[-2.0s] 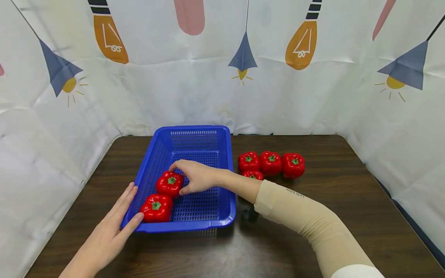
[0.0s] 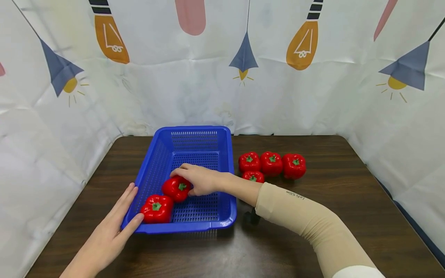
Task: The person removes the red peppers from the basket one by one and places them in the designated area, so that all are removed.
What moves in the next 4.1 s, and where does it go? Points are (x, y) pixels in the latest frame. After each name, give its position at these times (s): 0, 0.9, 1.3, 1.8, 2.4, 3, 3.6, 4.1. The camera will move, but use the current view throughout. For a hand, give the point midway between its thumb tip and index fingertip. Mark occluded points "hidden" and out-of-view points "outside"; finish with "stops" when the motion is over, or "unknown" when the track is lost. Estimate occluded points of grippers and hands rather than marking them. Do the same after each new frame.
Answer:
red bell pepper: (177, 188) (174, 187) (174, 187) (176, 186) (179, 186) (181, 185) (186, 179) (194, 173)
right hand: (171, 188) (169, 185) (169, 185) (171, 186) (172, 186) (174, 185) (180, 179) (188, 173)

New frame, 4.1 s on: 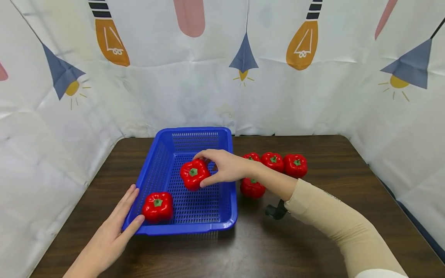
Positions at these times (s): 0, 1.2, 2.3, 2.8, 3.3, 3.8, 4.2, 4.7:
red bell pepper: (195, 175) (216, 163) (267, 161) (278, 167) (283, 172) (287, 176) (290, 180) (289, 184)
right hand: (189, 174) (211, 162) (264, 161) (276, 167) (281, 172) (286, 176) (289, 180) (287, 184)

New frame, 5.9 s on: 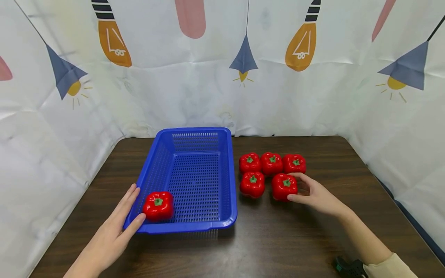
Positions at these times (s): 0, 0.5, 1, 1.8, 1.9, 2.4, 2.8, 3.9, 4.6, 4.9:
red bell pepper: (284, 187) (280, 185) (276, 184) (273, 183) stops
right hand: (283, 188) (280, 187) (277, 186) (275, 186) (275, 186) (281, 187) (281, 187) (252, 173) (234, 176) (231, 179)

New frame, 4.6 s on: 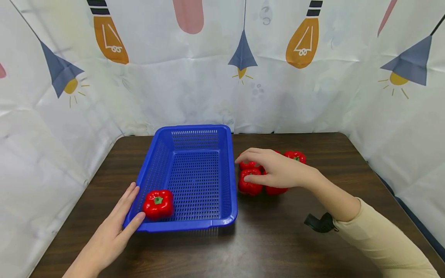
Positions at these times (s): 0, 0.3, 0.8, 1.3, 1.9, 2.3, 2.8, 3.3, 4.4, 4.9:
red bell pepper: (158, 205) (158, 205) (158, 205) (158, 205) (158, 205) (158, 205) (158, 205) (157, 205) (165, 206) (167, 205)
right hand: (234, 174) (231, 177) (225, 179) (198, 181) (171, 200) (164, 203) (157, 205) (155, 206) (163, 205) (164, 205)

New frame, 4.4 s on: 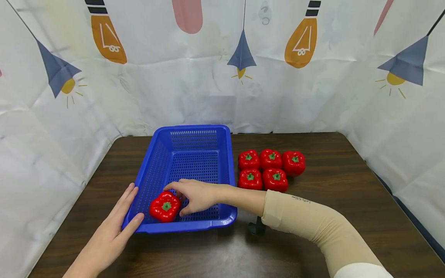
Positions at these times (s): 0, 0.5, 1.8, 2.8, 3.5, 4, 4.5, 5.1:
red bell pepper: (165, 207) (167, 206) (179, 198) (191, 193) (196, 190) (207, 185) (213, 182) (221, 180)
right hand: (162, 206) (163, 205) (172, 198) (185, 193) (189, 190) (200, 184) (207, 181) (215, 179)

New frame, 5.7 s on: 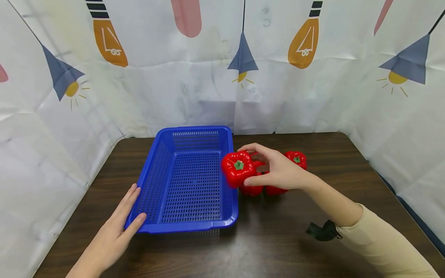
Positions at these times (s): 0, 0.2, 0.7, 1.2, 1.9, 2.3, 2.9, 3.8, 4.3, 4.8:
red bell pepper: (238, 169) (247, 168) (272, 162) (292, 164) (301, 166) (301, 167) (310, 166) (309, 167) (308, 168) (313, 174)
right hand: (235, 168) (244, 167) (269, 162) (291, 164) (300, 166) (300, 167) (309, 167) (309, 168) (309, 169) (313, 174)

